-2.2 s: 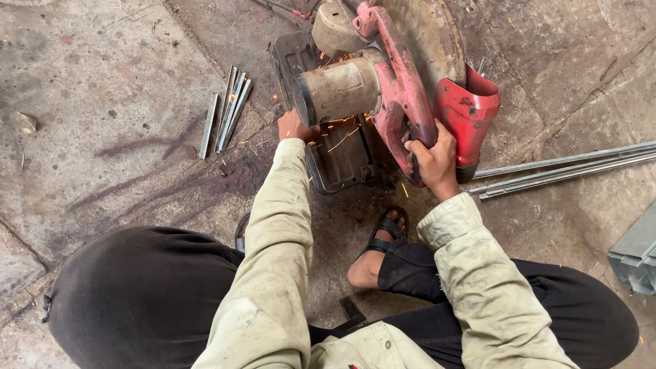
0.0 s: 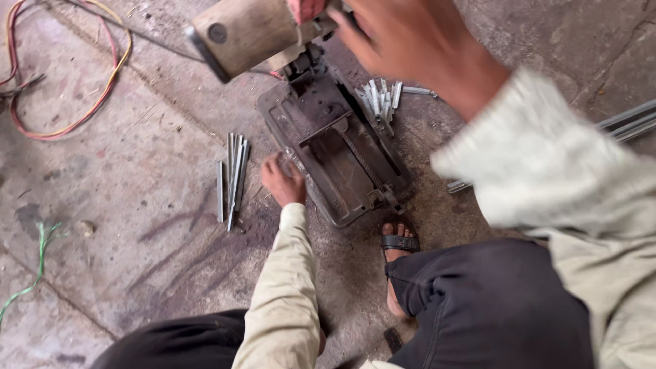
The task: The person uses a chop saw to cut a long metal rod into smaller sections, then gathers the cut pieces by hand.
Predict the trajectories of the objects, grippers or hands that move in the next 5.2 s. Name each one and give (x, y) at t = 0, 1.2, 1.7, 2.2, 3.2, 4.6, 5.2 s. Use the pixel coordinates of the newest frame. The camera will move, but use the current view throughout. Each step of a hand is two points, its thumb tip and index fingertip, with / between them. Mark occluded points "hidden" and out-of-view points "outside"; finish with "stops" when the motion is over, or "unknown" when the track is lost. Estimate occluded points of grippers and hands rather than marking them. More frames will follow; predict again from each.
red and beige chop saw: (302, 41) (352, 12) stops
short cut metal piece: hidden hidden (430, 96) (404, 90) hidden hidden hidden
short cut metal piece: hidden (393, 92) (393, 92) (393, 92) (393, 92) (393, 92) (395, 116)
left hand: (290, 161)/(281, 154) (379, 162)/(373, 169) (379, 162)/(373, 169) (376, 163)/(371, 169) stops
right hand: (372, 21)/(367, 8) (396, 115)/(400, 115) (419, 102)/(427, 101) (406, 102)/(412, 103) (435, 110)/(442, 109) (378, 123)/(383, 127) (390, 116)/(396, 117)

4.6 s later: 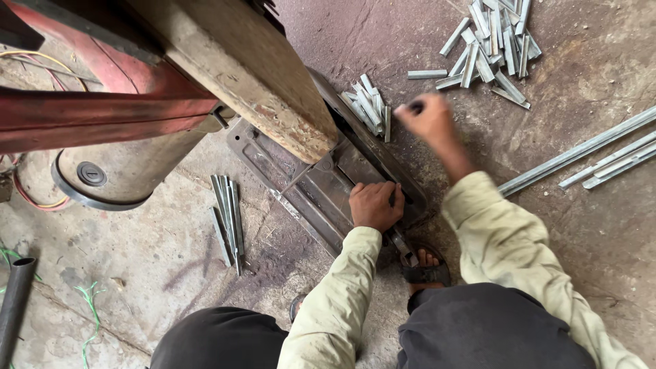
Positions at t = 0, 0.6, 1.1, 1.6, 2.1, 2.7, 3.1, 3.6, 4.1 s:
short cut metal piece: (387, 123) (422, 102) (474, 64) (471, 68) hidden hidden hidden hidden hidden
short cut metal piece: hidden (398, 88) (398, 88) (397, 104) (454, 94) stops
right hand: (403, 111)/(412, 113) (422, 94)/(431, 92) (417, 84)/(425, 75) (403, 98)/(412, 101) (391, 110)/(400, 97) (427, 94)/(437, 88) (385, 124)/(391, 114) (469, 74)/(490, 56) (400, 117)/(401, 113)

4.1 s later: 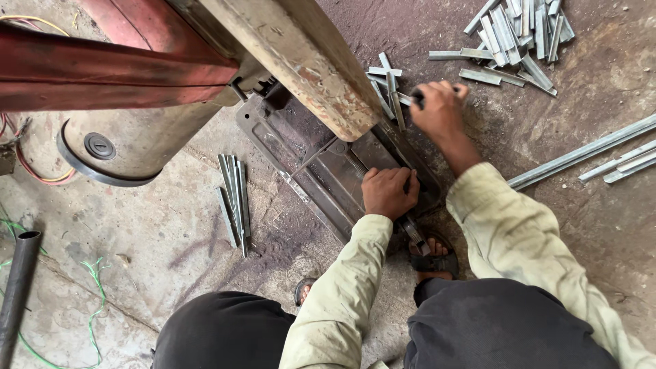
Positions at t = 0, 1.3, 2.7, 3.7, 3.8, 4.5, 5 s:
short cut metal piece: hidden hidden hidden hidden hidden (394, 96) (427, 70)
left hand: (414, 172)/(408, 180) (413, 172)/(408, 181) (415, 162)/(407, 163) (396, 137)/(390, 130) (400, 138)/(392, 131) (403, 142)/(396, 135) (402, 143)/(396, 138)
right hand: (416, 102)/(417, 98) (435, 93)/(436, 69) (401, 97)/(408, 86) (457, 60)/(466, 47) (418, 65)/(423, 54) (429, 80)/(439, 74) (434, 71)/(439, 68)

